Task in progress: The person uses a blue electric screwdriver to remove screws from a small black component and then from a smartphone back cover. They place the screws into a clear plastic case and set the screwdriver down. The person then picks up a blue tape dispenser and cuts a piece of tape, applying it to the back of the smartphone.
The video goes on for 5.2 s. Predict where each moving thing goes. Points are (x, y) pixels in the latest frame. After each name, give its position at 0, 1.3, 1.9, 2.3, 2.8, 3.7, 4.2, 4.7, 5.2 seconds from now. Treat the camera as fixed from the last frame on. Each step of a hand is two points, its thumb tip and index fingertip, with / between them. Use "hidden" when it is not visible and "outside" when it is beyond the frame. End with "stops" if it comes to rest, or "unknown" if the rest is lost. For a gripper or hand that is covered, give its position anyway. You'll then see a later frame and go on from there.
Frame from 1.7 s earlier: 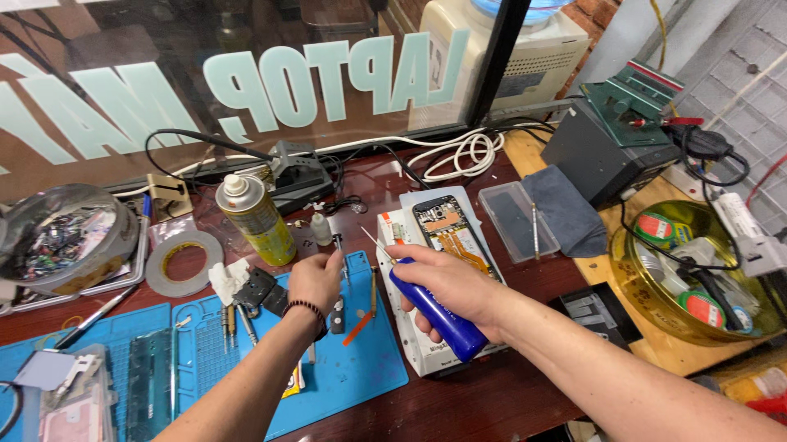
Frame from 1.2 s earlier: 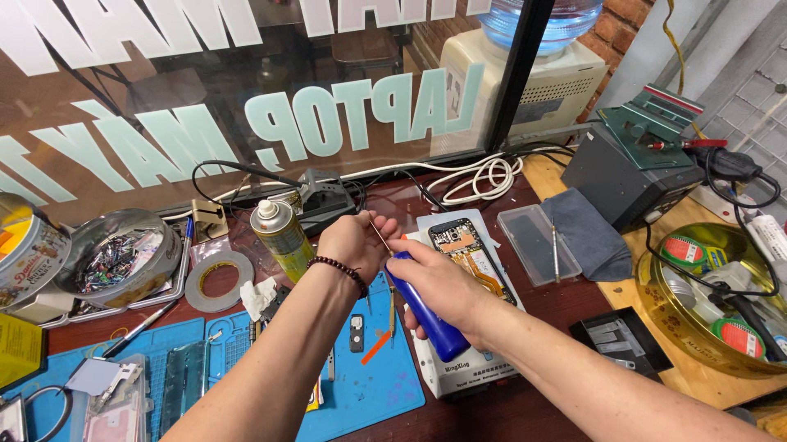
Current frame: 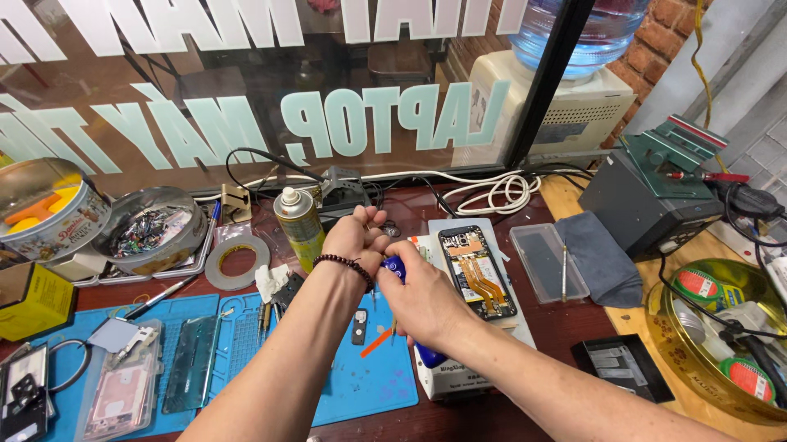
blue electric screwdriver: (409, 307) (382, 337) (400, 330) (386, 315) (419, 306) (429, 317) (428, 325) stops
black phone cover piece with flap: (289, 290) (300, 298) (299, 296) (291, 265) (317, 189) (338, 204) (354, 209) (352, 216) (349, 217)
left hand: (367, 204)/(374, 208) (297, 282)/(296, 280) (292, 294)/(276, 278) (290, 279)/(291, 276) (337, 200)/(341, 204) (348, 205)/(366, 204) (353, 210)/(375, 208) (347, 216)/(364, 215) (346, 218)/(362, 216)
right hand: (381, 273)/(385, 260) (345, 299)/(356, 291) (366, 296)/(374, 283) (356, 276)/(364, 263) (378, 277)/(372, 229) (383, 283)/(384, 239) (386, 293)/(381, 249) stops

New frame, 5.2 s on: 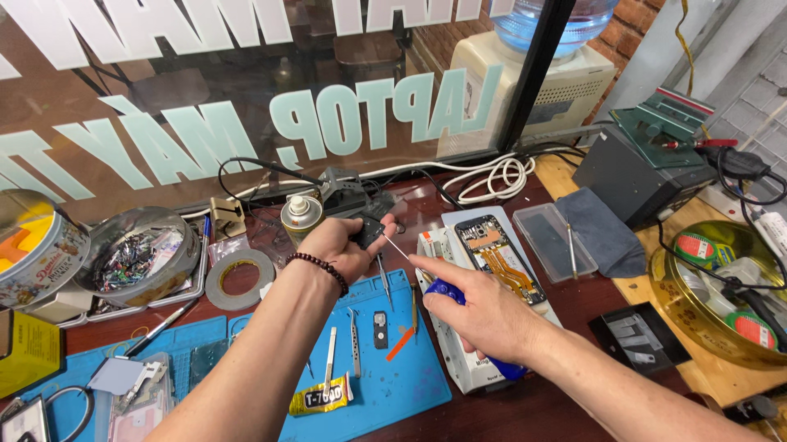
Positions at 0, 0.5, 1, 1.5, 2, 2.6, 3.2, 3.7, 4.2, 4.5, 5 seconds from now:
blue electric screwdriver: (473, 327) (472, 333) (479, 332) (479, 321) (477, 313) (472, 318) (476, 327) (477, 333) (485, 338) stops
black phone cover piece with flap: (373, 222) (374, 224) (379, 217) (380, 212) (385, 209) (383, 210) (381, 223) (382, 228) stops
left hand: (358, 222)/(372, 217) (362, 223)/(374, 217) (367, 217)/(379, 210) (367, 213)/(379, 209) (372, 207)/(383, 205) (369, 207)/(383, 204) (367, 222)/(381, 219) stops
right hand: (425, 300)/(408, 257) (426, 305)/(411, 260) (441, 305)/(415, 258) (440, 298)/(415, 248) (438, 289)/(412, 242) (430, 294)/(408, 250) (434, 306)/(409, 263) (436, 310)/(410, 261) (442, 311)/(415, 270) (441, 314)/(413, 272) (439, 316)/(410, 276)

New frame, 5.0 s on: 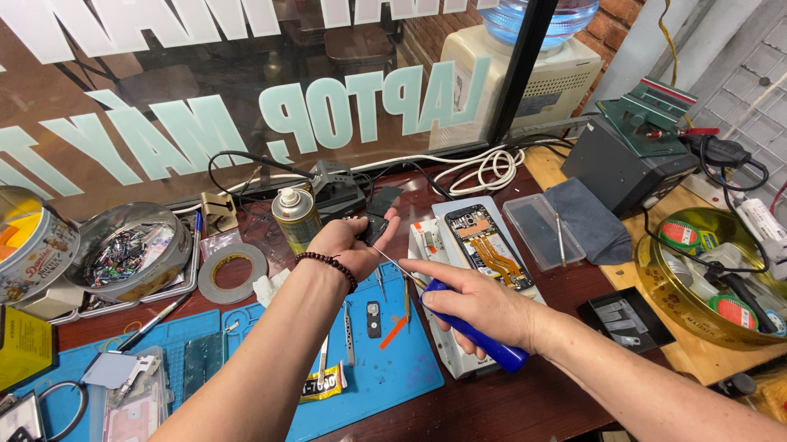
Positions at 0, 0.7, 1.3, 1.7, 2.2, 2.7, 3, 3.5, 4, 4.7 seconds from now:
blue electric screwdriver: (473, 324) (470, 310) (463, 322) (466, 325) (466, 317) (486, 300) (482, 289) (428, 257) (397, 251) (436, 270)
black phone cover piece with flap: (378, 219) (370, 220) (374, 216) (369, 218) (374, 216) (380, 227) (384, 231) (373, 268) (358, 228) (381, 254)
left hand: (364, 216)/(371, 211) (357, 216)/(371, 209) (360, 212)/(373, 207) (354, 214)/(368, 209) (360, 212)/(375, 207) (371, 227)/(362, 218) (371, 226)/(373, 210) (367, 246)/(370, 225) (339, 223)/(380, 231) (395, 258)/(408, 264)
right hand: (428, 300)/(400, 263) (425, 285)/(404, 243) (418, 302)/(391, 263) (419, 308)/(392, 269) (426, 299)/(400, 256) (450, 260)/(434, 227) (450, 251)/(435, 218) (399, 243)/(405, 207) (385, 225)/(401, 215) (413, 249)/(429, 216)

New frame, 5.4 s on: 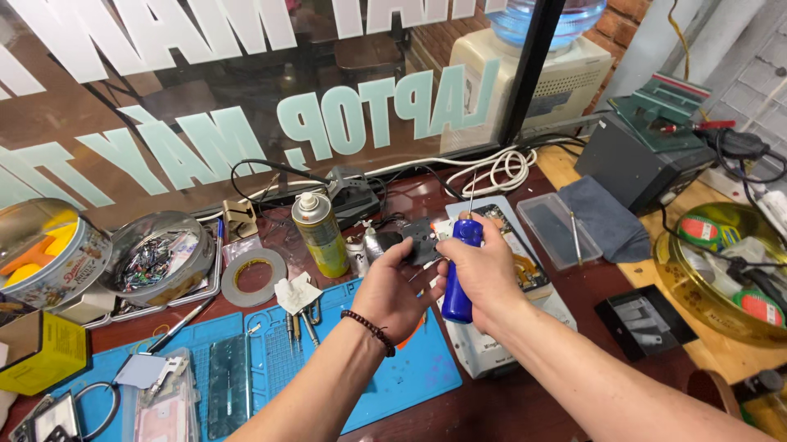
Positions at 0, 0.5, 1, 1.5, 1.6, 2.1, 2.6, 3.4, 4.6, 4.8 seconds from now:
blue electric screwdriver: (462, 270) (499, 271) (502, 290) (505, 293) (506, 293) (508, 297) stops
black phone cover piece with flap: (409, 243) (414, 236) (396, 220) stops
left hand: (412, 241)/(429, 246) (399, 236)/(410, 233) (377, 223)/(391, 217) (379, 221)/(392, 214) (380, 219)/(394, 213) (379, 223)/(391, 219) stops
right hand: (441, 245)/(456, 218) (467, 243)/(452, 213) (463, 273)/(438, 230) (470, 279)/(443, 236) (467, 278)/(444, 237) (468, 282)/(438, 237) (465, 278)/(438, 234) (473, 282)/(441, 237) (462, 278)/(432, 232) (462, 279)/(433, 235)

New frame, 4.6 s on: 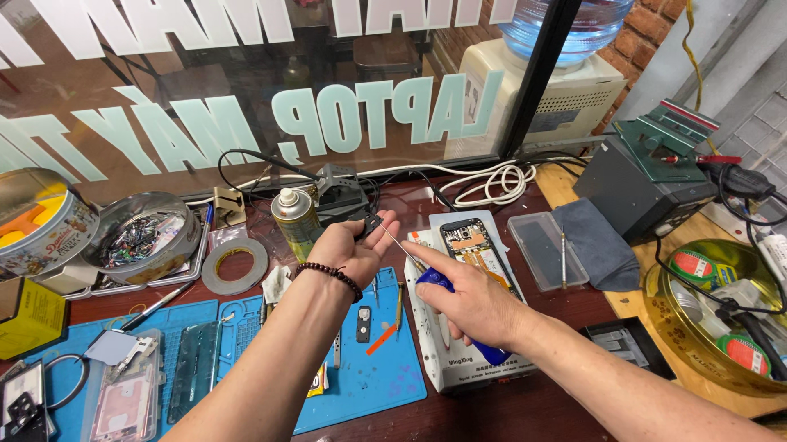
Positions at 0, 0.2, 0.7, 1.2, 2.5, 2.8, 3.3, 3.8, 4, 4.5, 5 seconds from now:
blue electric screwdriver: (462, 314) (466, 319) (459, 324) (461, 322) (446, 307) (392, 309) (382, 312) (387, 318) (381, 317) (345, 327) (333, 345)
black phone cover piece with flap: (366, 226) (369, 229) (364, 230) (363, 228) (366, 311) (366, 311) hidden hidden hidden hidden hidden
small dark razor blade: hidden hidden hidden hidden hidden hidden hidden (506, 263) (530, 212) (421, 189) (391, 184)
left hand: (360, 223)/(372, 220) (361, 227)/(373, 224) (358, 227)/(370, 220) (356, 227)/(369, 223) (350, 253)/(360, 263) (379, 235)/(392, 230) (393, 222)/(403, 225) (399, 219)/(406, 225) (403, 215)/(407, 221) (380, 228)/(390, 203) (370, 234)/(384, 215)
right hand: (423, 293)/(402, 242) (423, 294)/(404, 245) (423, 303)/(401, 251) (421, 302)/(397, 255) (410, 276)/(413, 281) (374, 291)/(374, 281) (502, 222)/(503, 221) (505, 259)/(513, 263) (533, 211)/(535, 212) (430, 193)/(426, 192) (394, 192)/(391, 193)

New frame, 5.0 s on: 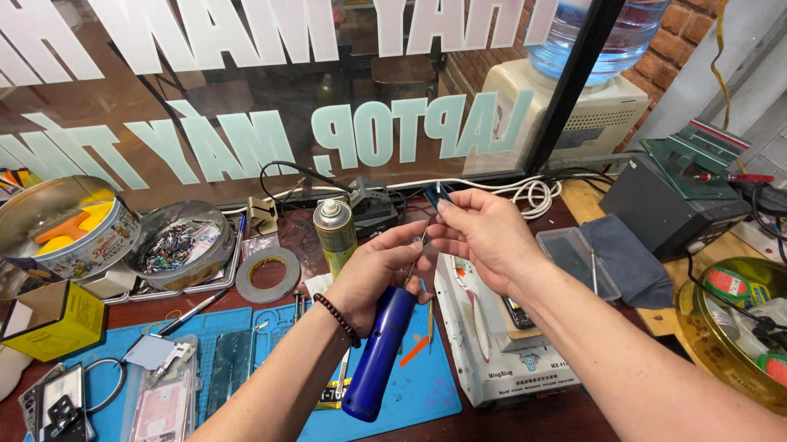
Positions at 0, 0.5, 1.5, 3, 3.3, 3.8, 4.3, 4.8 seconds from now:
blue electric screwdriver: (380, 352) (388, 357) (385, 346) (390, 347) (390, 352) (401, 345) (429, 346) (441, 351)
small dark razor blade: (438, 196) (438, 209) (434, 203) (438, 205) (434, 213) (449, 201) (562, 251) hidden
left hand: (418, 244)/(428, 226) (422, 247)/(437, 229) (422, 236)/(432, 234) (423, 239)/(435, 237) (424, 245)/(433, 244) (427, 234)/(438, 236) (453, 237)/(454, 244) (463, 240)/(468, 248)
right hand: (442, 204)/(437, 204) (444, 216)/(440, 216) (438, 213)/(437, 213) (440, 212)/(441, 215) (439, 222)/(439, 222) (454, 211)/(453, 211) (568, 262)/(572, 256) (547, 247)/(548, 246)

